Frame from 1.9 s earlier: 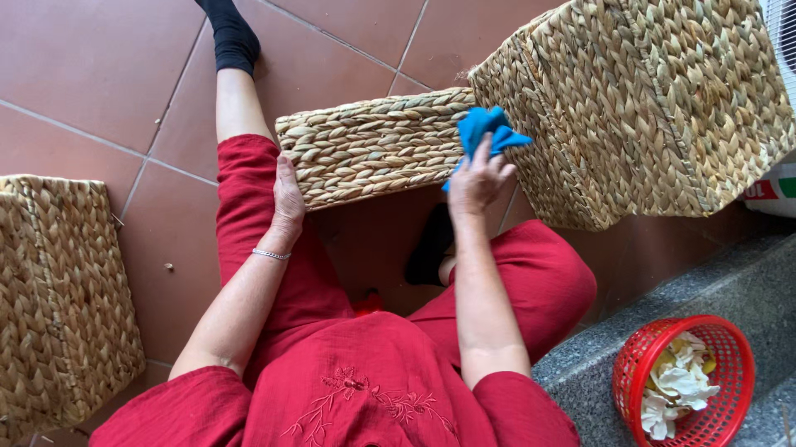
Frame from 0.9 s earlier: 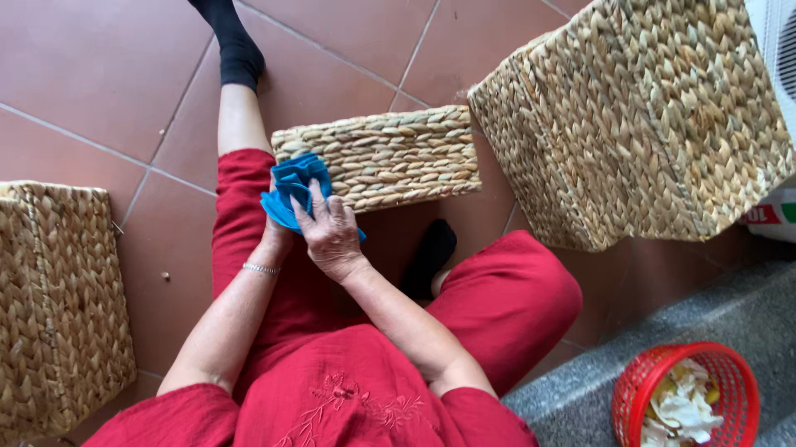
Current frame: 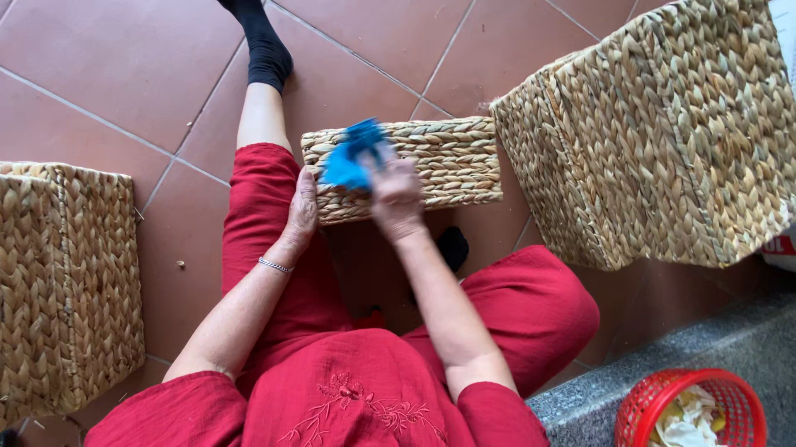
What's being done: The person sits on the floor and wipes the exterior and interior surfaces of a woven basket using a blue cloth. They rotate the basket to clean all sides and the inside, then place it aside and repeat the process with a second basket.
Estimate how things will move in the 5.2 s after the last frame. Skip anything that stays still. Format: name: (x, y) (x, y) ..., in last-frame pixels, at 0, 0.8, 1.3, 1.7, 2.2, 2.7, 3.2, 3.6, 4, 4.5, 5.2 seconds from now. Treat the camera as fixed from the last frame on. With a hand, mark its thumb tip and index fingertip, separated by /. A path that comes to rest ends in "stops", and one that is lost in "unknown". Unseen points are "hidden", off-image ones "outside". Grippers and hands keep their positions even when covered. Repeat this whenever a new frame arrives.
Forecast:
small woven basket: (402, 168) (414, 191) (403, 210) (426, 201) (430, 194) (433, 184) (431, 179) (440, 188) (411, 204) (431, 210) (430, 209)
blue cloth: (352, 156) (523, 225) (517, 244) (547, 236) (371, 204) (489, 178) (502, 166) (372, 154) (512, 198) (402, 215) (538, 277)
left hand: (306, 167)/(324, 159) (316, 164)/(327, 150) (321, 177)/(343, 185) (362, 211)/(349, 171) (359, 175)/(354, 169) (367, 154)/(358, 150) (371, 162)/(367, 158) (365, 160)/(367, 156) (391, 193)/(386, 172) (422, 207)/(416, 175) (368, 202)/(365, 149)
right hand: (384, 178)/(366, 150) (513, 222)/(519, 211) (509, 244)/(514, 229) (532, 234)/(549, 221) (389, 236)/(383, 205) (468, 196)/(488, 171) (483, 184)/(504, 162) (381, 181)/(380, 153) (493, 209)/(525, 192) (407, 229)/(416, 211) (540, 268)/(540, 265)

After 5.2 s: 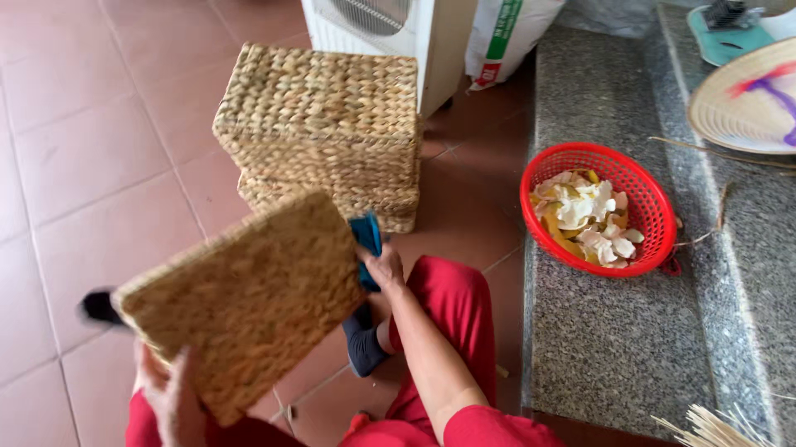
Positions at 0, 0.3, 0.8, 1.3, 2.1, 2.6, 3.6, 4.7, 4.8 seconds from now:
small woven basket: (243, 302) (274, 198) (328, 186) (322, 180) (333, 174) (327, 176) (170, 311) (197, 311) (201, 312)
blue cloth: (366, 243) (427, 128) (469, 128) (366, 135) (220, 182) (429, 64) (286, 192) (124, 335) (147, 305)
left hand: (194, 350)/(157, 329) (195, 276)/(204, 256) (251, 234)/(237, 211) (234, 234)/(237, 217) (241, 228)/(252, 207) (225, 228)/(243, 204) (230, 314)/(140, 297) (189, 334)/(122, 342) (173, 332)/(123, 341)
right hand: (355, 240)/(361, 237) (416, 148)/(425, 143) (460, 145)/(463, 137) (366, 178)/(360, 151) (253, 195)/(235, 176) (426, 84)/(429, 63) (286, 207)/(291, 195) (154, 359)/(128, 337) (171, 319)/(144, 304)

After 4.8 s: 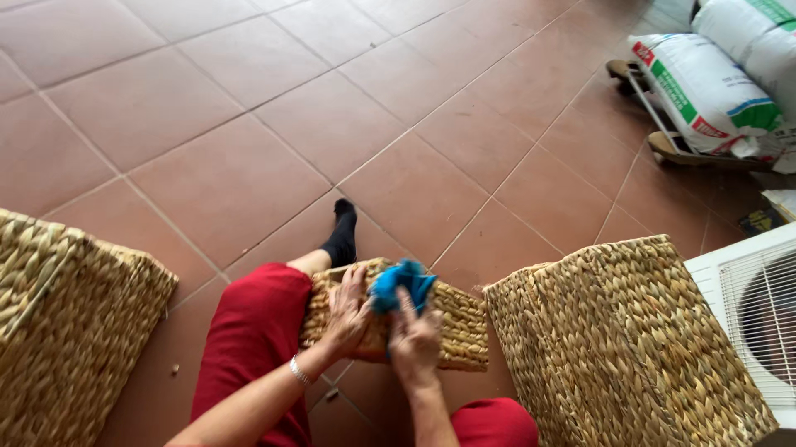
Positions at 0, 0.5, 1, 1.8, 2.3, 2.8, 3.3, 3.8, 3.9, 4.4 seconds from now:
small woven basket: (398, 317) (381, 311) (382, 321) (382, 322) (391, 320) (389, 319) (415, 321) (427, 322) (433, 325) (422, 315)
blue cloth: (402, 287) (471, 313) (387, 294) (415, 304) (370, 304) (467, 303) (438, 309) (506, 320) (522, 321) (510, 304)
left hand: (377, 301)/(359, 264) (356, 297)/(333, 261) (303, 288)/(306, 280) (305, 292)/(304, 284) (322, 288)/(311, 274) (336, 298)/(332, 276) (400, 319)/(391, 281) (375, 313)/(385, 314) (380, 324)/(386, 319) (388, 345)/(358, 306)
right hand: (394, 310)/(402, 285) (454, 311)/(470, 299) (384, 315)/(391, 290) (406, 323)/(414, 301) (358, 337)/(367, 308) (454, 316)/(469, 298) (397, 349)/(436, 314) (482, 346)/(507, 319) (496, 348)/(516, 321) (486, 318)/(510, 305)

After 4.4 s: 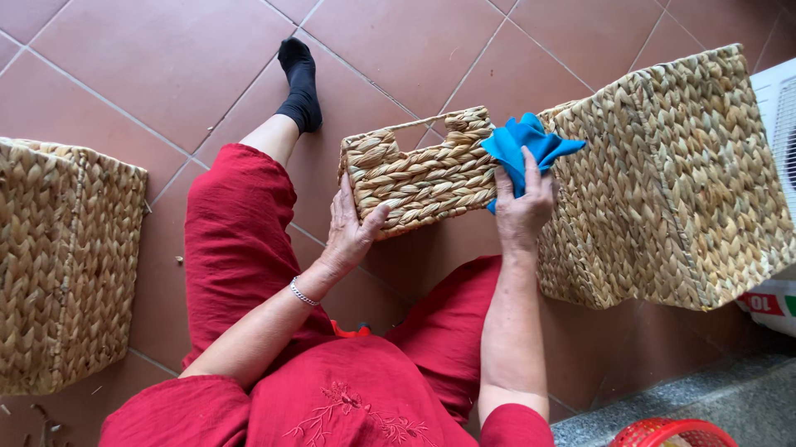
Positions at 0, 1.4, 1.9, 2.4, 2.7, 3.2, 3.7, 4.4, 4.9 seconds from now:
small woven basket: (420, 171) (423, 173) (419, 176) (420, 172) (417, 173) (442, 182) (439, 196) (437, 200) (430, 212)
blue cloth: (525, 147) (513, 145) (514, 145) (516, 142) (513, 141) (377, 211) (414, 214) (426, 205) (523, 208)
left hand: (385, 209)/(345, 170) (430, 194)/(429, 189) (395, 167)/(394, 163) (411, 166)/(407, 167) (352, 138)/(348, 119) (377, 165)/(379, 167) (379, 212)/(394, 213) (381, 213)/(393, 215) (407, 177)/(416, 182)
right hand: (495, 167)/(525, 148) (491, 162)/(512, 149) (492, 160)/(513, 148) (496, 159)/(518, 146) (488, 160)/(515, 142) (408, 240)/(389, 212) (429, 252)/(417, 215) (439, 241)/(430, 204) (498, 223)/(522, 208)

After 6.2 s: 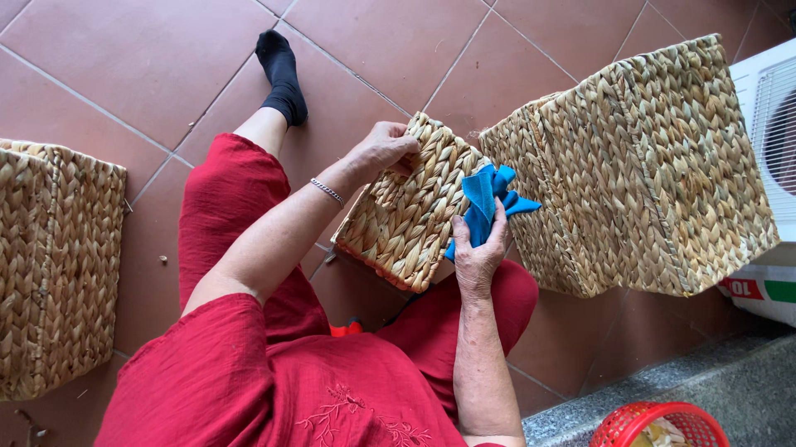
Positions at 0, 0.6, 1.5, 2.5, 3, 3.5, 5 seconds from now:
small woven basket: (414, 202) (412, 203) (425, 197) (413, 200) (431, 186) (427, 197) (326, 164)
blue cloth: (490, 199) (487, 201) (392, 265) (456, 122) (389, 250) (432, 206) (403, 175)
left hand: (419, 145)/(423, 147) (410, 135)/(415, 140) (371, 208)/(375, 222) (364, 197)/(381, 212) (370, 200)/(385, 219) (370, 203)/(380, 217) (249, 166)/(265, 162)
right hand: (455, 218)/(497, 198) (455, 220)/(496, 199) (405, 299)/(390, 269) (474, 147)/(469, 112) (421, 272)/(400, 247) (446, 244)/(432, 207) (386, 200)/(408, 178)

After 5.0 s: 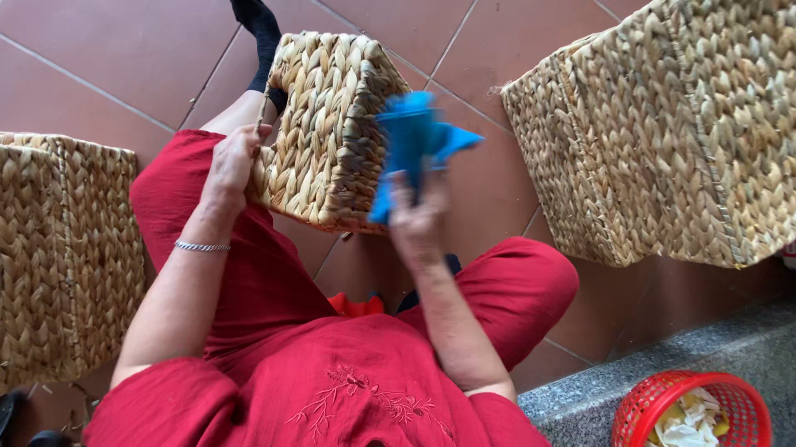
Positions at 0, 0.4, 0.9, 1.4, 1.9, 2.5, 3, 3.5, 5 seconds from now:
small woven basket: (333, 130) (342, 133) (375, 142) (372, 156) (372, 154) (377, 148) (382, 151) stops
blue cloth: (414, 140) (434, 173) (486, 167) (316, 148) (408, 131) (463, 126) (392, 156) (308, 200) (488, 144)
left hand: (252, 139)/(268, 133) (248, 122)/(261, 131) (280, 140)/(290, 153) (278, 146)/(306, 149) (279, 148)/(306, 150) (289, 143)/(309, 156) (291, 143)/(316, 150) (290, 139)/(306, 148) (290, 127)/(300, 126)
right hand: (397, 170)/(420, 144) (418, 178)/(436, 153) (462, 171)/(480, 160) (328, 173)/(317, 145) (389, 153)/(397, 127) (441, 135)/(470, 113) (405, 186)/(396, 151) (340, 227)/(319, 196) (477, 131)/(488, 113)

